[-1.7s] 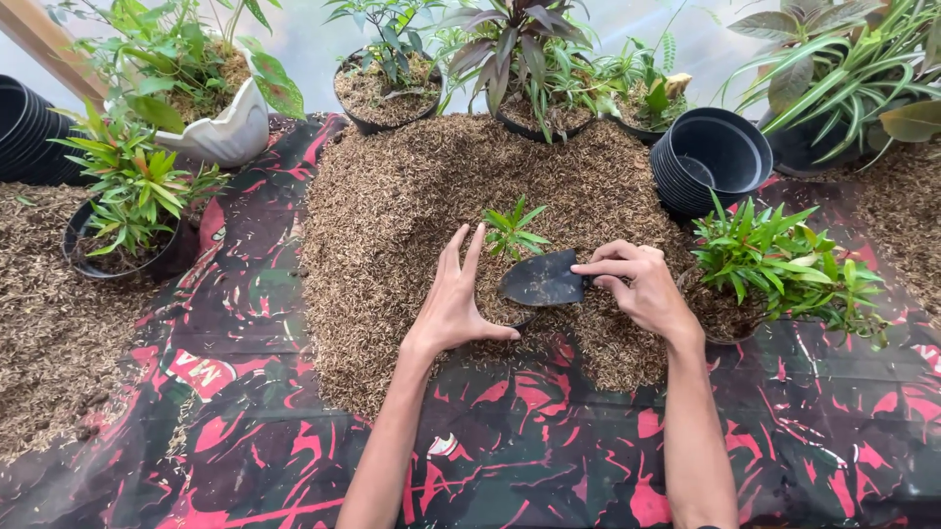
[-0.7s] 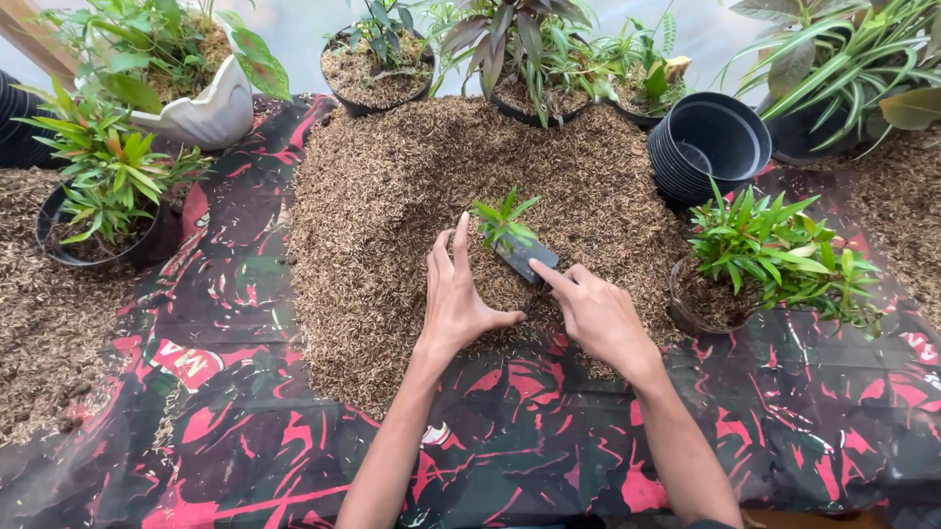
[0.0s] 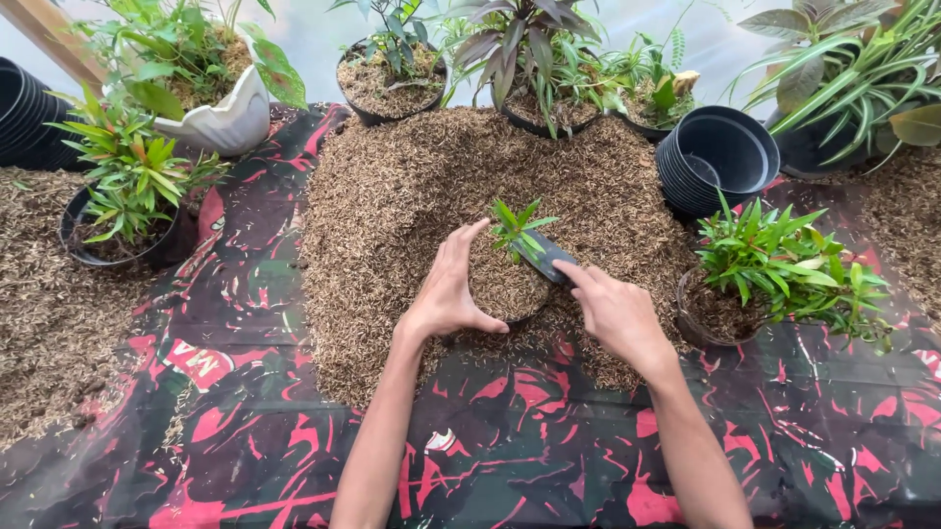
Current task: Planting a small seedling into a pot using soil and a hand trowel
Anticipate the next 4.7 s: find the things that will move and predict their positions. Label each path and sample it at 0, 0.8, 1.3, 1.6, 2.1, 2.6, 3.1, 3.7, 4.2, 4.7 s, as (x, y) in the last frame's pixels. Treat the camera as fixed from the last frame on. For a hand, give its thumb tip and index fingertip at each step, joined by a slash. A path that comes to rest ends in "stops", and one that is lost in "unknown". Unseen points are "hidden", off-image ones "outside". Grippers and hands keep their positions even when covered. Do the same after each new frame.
black hand trowel: (557, 266) (545, 296) (574, 290) (563, 258) (554, 269) (557, 271) (557, 293) (539, 287) (554, 285) (581, 274)
left hand: (504, 339)/(487, 220) (492, 357)/(473, 236) (516, 344)/(463, 225) (517, 332)/(470, 219) (521, 336)/(482, 231) (523, 330)/(468, 223) (510, 335)/(467, 218) (512, 338)/(449, 226) (523, 335)/(461, 226) (531, 333)/(461, 228)
right hand: (577, 293)/(555, 266) (587, 295)/(551, 299) (615, 300)/(580, 287) (581, 278)/(554, 258) (567, 297)/(548, 270) (572, 301)/(559, 263) (590, 289)/(564, 290) (586, 293)/(549, 289) (601, 296)/(562, 286) (615, 302)/(589, 276)

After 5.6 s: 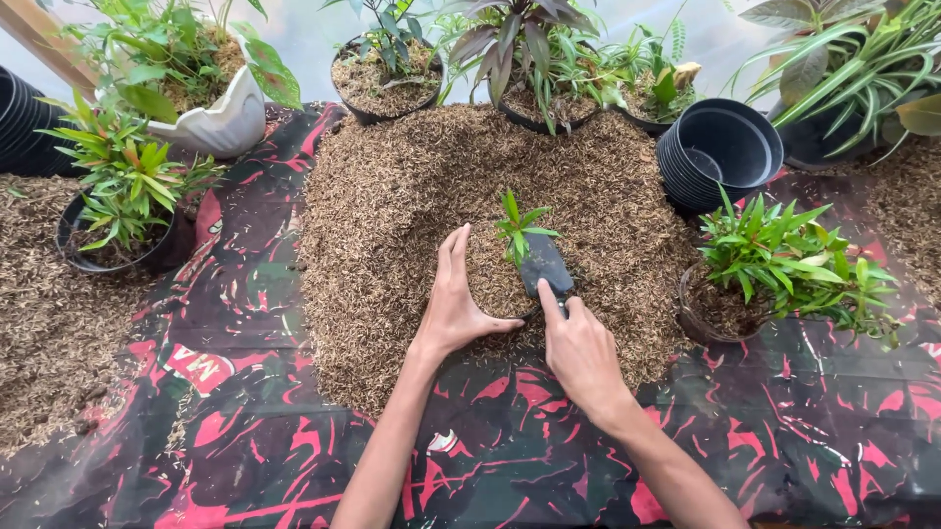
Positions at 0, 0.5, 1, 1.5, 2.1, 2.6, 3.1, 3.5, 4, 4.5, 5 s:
black hand trowel: (551, 282) (540, 236) (543, 257) (581, 291) (552, 286) (581, 262) (560, 266) (542, 242) (543, 266) (548, 284) (593, 252)
left hand: (522, 327)/(469, 221) (526, 331)/(463, 219) (526, 335)/(477, 228) (461, 274)/(438, 218) (494, 295)/(474, 229) (531, 306)/(495, 233) (527, 303)/(469, 224) (523, 297)/(478, 230) (524, 308)/(471, 223) (520, 308)/(473, 225) (513, 328)/(450, 236)
right hand: (554, 322)/(541, 286) (573, 250)/(551, 237) (565, 279)/(545, 262) (605, 302)/(593, 290) (587, 286)/(563, 285) (597, 292)/(581, 270) (571, 283)/(556, 266) (571, 253)/(552, 244) (544, 292)/(537, 261) (549, 334)/(543, 284) (518, 332)/(532, 238)

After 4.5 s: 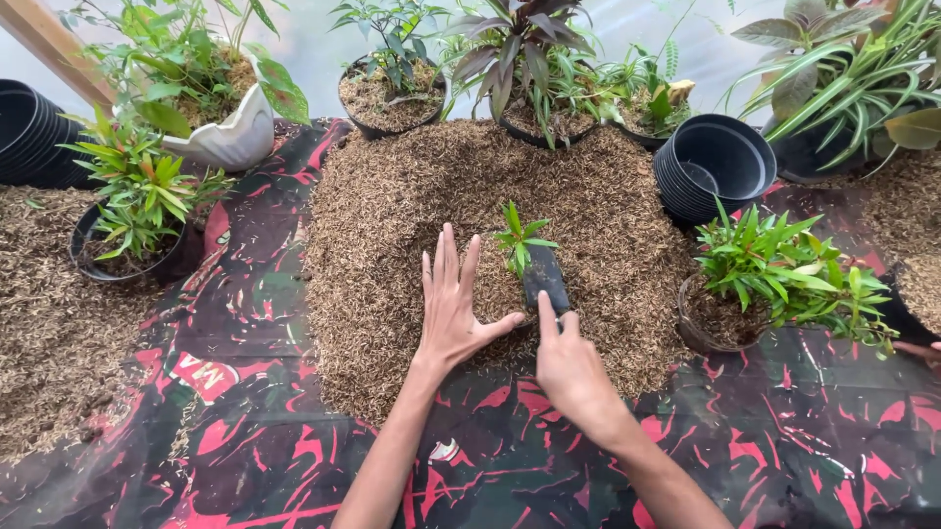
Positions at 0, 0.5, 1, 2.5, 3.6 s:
black hand trowel: (550, 294) (593, 262) stops
small black pot with seedling: (500, 282) (503, 283) (502, 277) (472, 287) (259, 271)
left hand: (522, 316)/(476, 236) (515, 337)/(454, 247) (514, 327)/(452, 238) (489, 344)/(417, 258) (309, 273)/(205, 288)
right hand: (551, 342)/(544, 294) (520, 341)/(534, 248) (497, 332)/(540, 238) (470, 345)/(518, 239) (308, 310)/(303, 230)

